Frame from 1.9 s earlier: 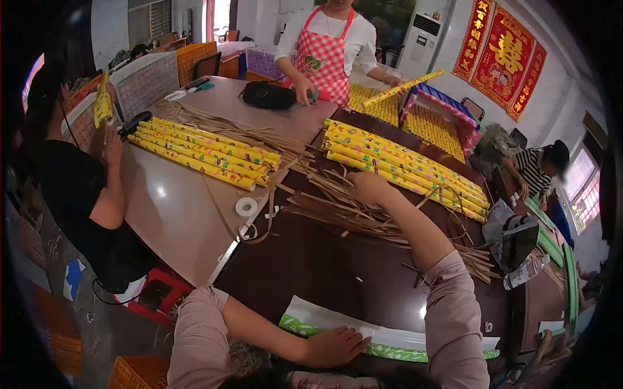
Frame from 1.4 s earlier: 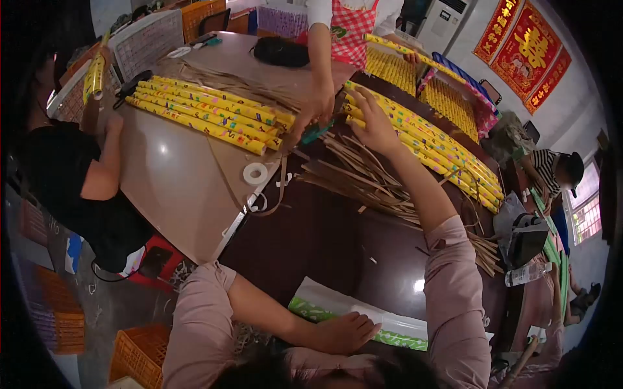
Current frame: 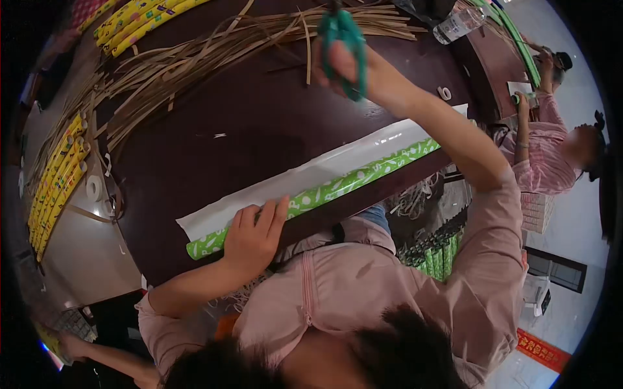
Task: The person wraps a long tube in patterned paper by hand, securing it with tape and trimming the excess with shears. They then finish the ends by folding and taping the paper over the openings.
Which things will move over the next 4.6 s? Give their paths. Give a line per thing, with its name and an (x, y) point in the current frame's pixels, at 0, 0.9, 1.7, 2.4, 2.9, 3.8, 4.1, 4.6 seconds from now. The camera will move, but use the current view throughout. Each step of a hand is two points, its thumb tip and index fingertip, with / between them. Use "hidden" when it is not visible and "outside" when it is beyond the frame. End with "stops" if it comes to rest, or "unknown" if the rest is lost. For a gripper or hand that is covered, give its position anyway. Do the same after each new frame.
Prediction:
teal-handled shears: (337, 21) (374, 168) (345, 190) (328, 188) (327, 178) (329, 184) (332, 188) (361, 181)
tube in green patterned paper: (331, 189) (352, 182) (327, 189) (318, 193) (318, 192) (328, 188) stops
left hand: (269, 225)/(283, 195) (279, 209)/(284, 182) (279, 179)/(277, 174) (276, 178)/(275, 177) (276, 182)/(277, 176) (277, 176)/(277, 174) stops
right hand: (325, 50)/(319, 76) (367, 185)/(365, 189) (346, 199)/(382, 224) (329, 193)/(366, 219) (327, 181)/(371, 205) (327, 190)/(364, 209) (336, 190)/(373, 218) (364, 169)/(400, 209)

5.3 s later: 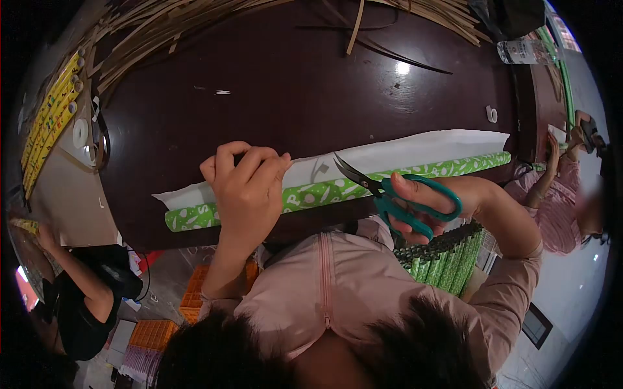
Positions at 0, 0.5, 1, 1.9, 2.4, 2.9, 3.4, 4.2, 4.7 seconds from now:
teal-handled shears: (382, 191) (382, 179) (384, 189) (384, 186) (380, 176) (387, 192) (417, 202) (437, 194) (437, 189)
tube in green patterned paper: (339, 189) (338, 189) (337, 189) (337, 189) (336, 188) (343, 188) (364, 184) (376, 183) (369, 183)
right hand: (392, 167)/(418, 233) (384, 148)/(421, 218) (389, 168)/(424, 228) (389, 161)/(425, 227) (385, 143)/(426, 218) (397, 194)/(428, 228) (432, 214)/(444, 243) (451, 183)/(461, 235) (454, 176)/(465, 233)

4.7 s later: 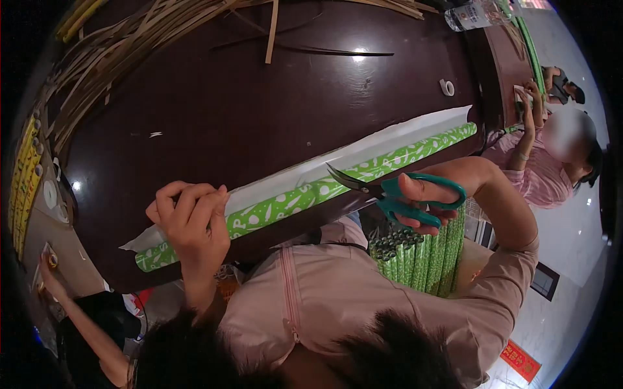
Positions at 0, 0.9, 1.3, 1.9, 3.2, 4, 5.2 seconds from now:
teal-handled shears: (380, 191) (373, 186) (372, 182) (369, 172) (58, 159) (49, 156) (49, 156)
tube in green patterned paper: (310, 194) (307, 196) (305, 197) (306, 196) (327, 198) (321, 192) (265, 212)
left hand: (217, 195)/(221, 194) (222, 194)/(221, 200) (221, 196)/(222, 199) (220, 186)/(218, 190) (215, 198)/(204, 176) (213, 199)/(226, 182) (177, 251)/(166, 236)
right hand: (392, 175)/(425, 230) (385, 162)/(419, 224) (379, 148)/(423, 217) (374, 150)/(418, 199) (57, 158)/(50, 130) (334, 171)/(333, 155) (162, 257)/(158, 234)

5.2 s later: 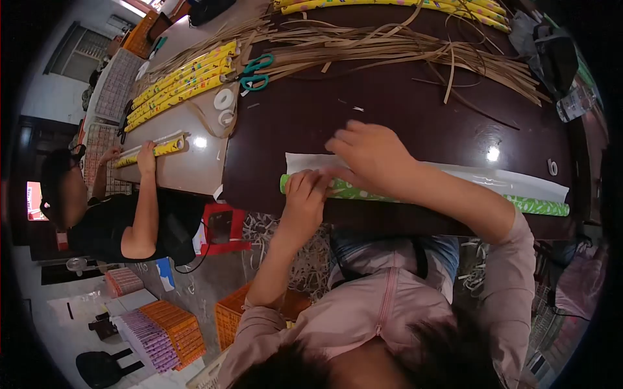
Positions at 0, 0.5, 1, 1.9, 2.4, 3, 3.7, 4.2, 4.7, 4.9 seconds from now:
white tape backing strip: hidden hidden hidden hidden hidden hidden hidden hidden (318, 145) (347, 140)
left hand: (325, 193)/(332, 172) (325, 189)/(330, 172) (295, 169)/(280, 148) (289, 162)/(267, 145) (287, 163)/(259, 145) (287, 169)/(254, 146) (287, 170)/(258, 144) (289, 167)/(260, 143) (292, 164)/(265, 142) (292, 164)/(266, 144)
right hand: (330, 173)/(341, 155) (326, 160)/(321, 154) (322, 156)/(322, 155) (293, 168)/(290, 160) (293, 168)/(297, 163) (292, 168)/(296, 163) (291, 165)/(293, 160) (289, 164)/(293, 160) (322, 135)/(330, 137) (362, 128)/(367, 131)

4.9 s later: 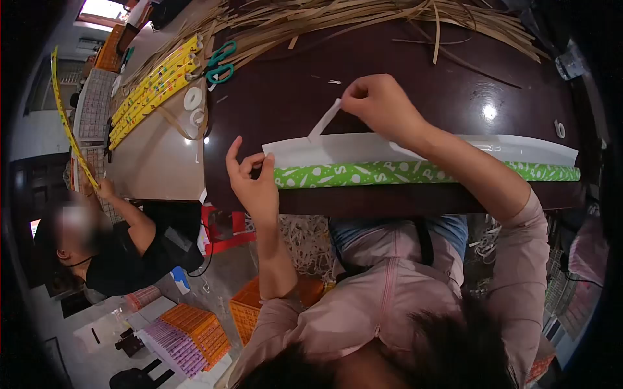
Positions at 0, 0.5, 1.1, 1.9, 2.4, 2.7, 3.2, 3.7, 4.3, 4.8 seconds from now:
tube in green patterned paper: (411, 172) (426, 172) (436, 171) (447, 173) (437, 174) (427, 175) (416, 174) stops
white tape backing strip: (325, 120) (551, 137) hidden hidden hidden hidden hidden hidden hidden hidden
left hand: (271, 156)/(239, 139) (269, 154)/(243, 141) (268, 154)/(244, 141) (390, 147)/(400, 91) (388, 141)/(396, 89) (388, 140)/(394, 82) (387, 143)/(390, 78) (385, 140)/(387, 74) (390, 138)/(381, 72) (388, 137)/(381, 72)
right hand: (340, 103)/(347, 106) (578, 143)/(571, 140) (498, 193)/(500, 169) (405, 141)/(405, 120) (412, 149)/(407, 137) (411, 141)/(407, 134) (406, 138)/(409, 133) (410, 139)/(407, 134) (411, 138)/(407, 132) (407, 142)/(403, 133)

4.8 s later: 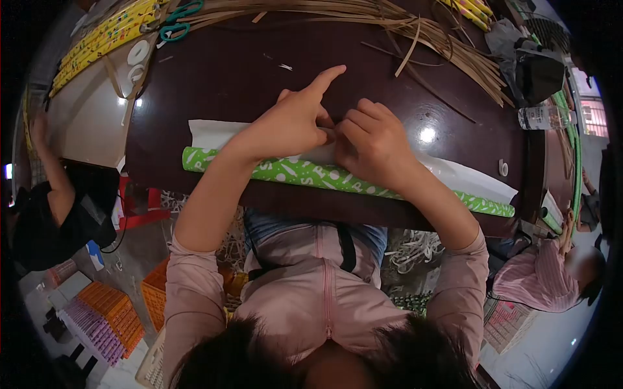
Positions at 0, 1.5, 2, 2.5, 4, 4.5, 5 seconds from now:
tube in green patterned paper: (347, 181) (379, 183) (405, 190) (415, 193) (426, 187) (431, 189) (417, 184)
white tape backing strip: hidden (520, 217) (548, 219) hidden hidden hidden hidden
left hand: (328, 137)/(342, 70) (331, 138)/(341, 73) (331, 139)/(346, 71) (331, 138)/(347, 70) (482, 183)/(486, 172) (481, 177)/(484, 175) (485, 182)/(485, 179)
right hand: (346, 146)/(345, 136) (544, 237)/(540, 239) (585, 250)/(583, 240) (567, 291)/(567, 288) (454, 208)/(457, 189) (455, 214)/(470, 187) (492, 187)/(496, 187)

